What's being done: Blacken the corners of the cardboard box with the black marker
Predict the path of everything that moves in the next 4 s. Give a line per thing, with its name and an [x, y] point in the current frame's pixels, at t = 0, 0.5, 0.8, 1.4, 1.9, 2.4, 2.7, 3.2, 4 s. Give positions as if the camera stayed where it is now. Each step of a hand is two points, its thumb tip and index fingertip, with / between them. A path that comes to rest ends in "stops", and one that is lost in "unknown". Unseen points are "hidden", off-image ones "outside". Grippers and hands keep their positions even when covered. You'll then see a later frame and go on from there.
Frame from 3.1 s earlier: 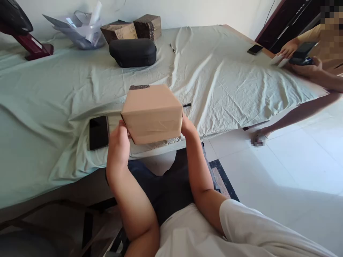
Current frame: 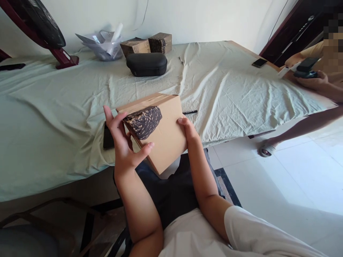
cardboard box with a blackened corner: [155, 131] [153, 135] [148, 139] [150, 136] [144, 130] [152, 122] [151, 122] [153, 122] [136, 130]
black marker: [190, 112] [190, 112] [188, 112] [191, 110] [203, 104] [204, 116] [201, 118] [207, 108] [196, 121]
left hand: [155, 144]/[126, 112] [144, 137]/[118, 117] [135, 138]/[103, 115] [139, 137]/[106, 114] [159, 129]/[124, 105] [169, 132]/[146, 103] [168, 133]/[146, 103] [171, 132]/[150, 103] [135, 136]/[102, 110]
right hand: [176, 120]/[165, 112] [174, 109]/[167, 104] [181, 113]/[180, 111] [190, 118]/[182, 104] [193, 94]/[178, 96] [174, 121]/[177, 123] [173, 119]/[174, 122] [179, 117]/[184, 122] [194, 117]/[192, 112]

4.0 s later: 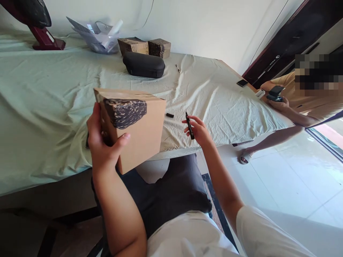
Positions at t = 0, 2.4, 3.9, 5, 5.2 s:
cardboard box with a blackened corner: [131, 128] [153, 106] stops
black marker: [190, 126] [181, 122] stops
black smartphone: [99, 130] [99, 130] [112, 106] [110, 129] [110, 127]
left hand: [130, 134]/[95, 103] [131, 112]/[127, 101] [124, 116]/[84, 81] [108, 115]/[97, 104] [91, 109]/[81, 97]
right hand: [189, 122]/[186, 116] [166, 126]/[169, 100] [165, 125]/[165, 101] stops

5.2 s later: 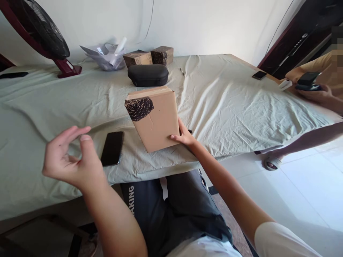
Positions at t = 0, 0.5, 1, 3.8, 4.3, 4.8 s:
cardboard box with a blackened corner: [154, 119] [155, 120] [154, 120] [141, 104] [145, 102] [145, 109]
left hand: [88, 137]/[77, 127] [123, 136]/[123, 130] [112, 139]/[110, 133] unknown
right hand: [170, 138]/[170, 112] [172, 135]/[169, 114] [172, 135]/[167, 116] [163, 118]/[154, 117] [166, 114]/[154, 114] [167, 113]/[159, 111]

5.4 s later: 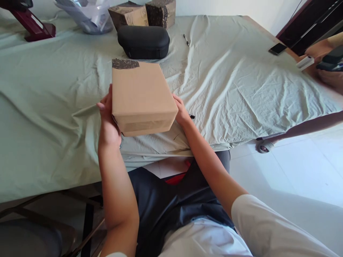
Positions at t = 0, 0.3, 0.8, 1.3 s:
left hand: [98, 102]/[119, 89] [110, 108]/[116, 90] [113, 106]/[116, 96] [114, 107]/[122, 101]
right hand: [167, 96]/[166, 102] [166, 97]/[167, 106] [165, 102]/[159, 95] [165, 102]/[158, 94]

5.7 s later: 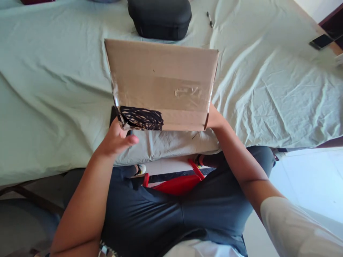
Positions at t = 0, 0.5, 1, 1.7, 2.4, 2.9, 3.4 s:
cardboard box with a blackened corner: [161, 87] [155, 99] [147, 72] [149, 90] [159, 98] [163, 101] [164, 104]
black marker: hidden hidden hidden [194, 102] [203, 104] [234, 99] hidden
left hand: [140, 141]/[142, 113] [128, 125]/[143, 118] unknown

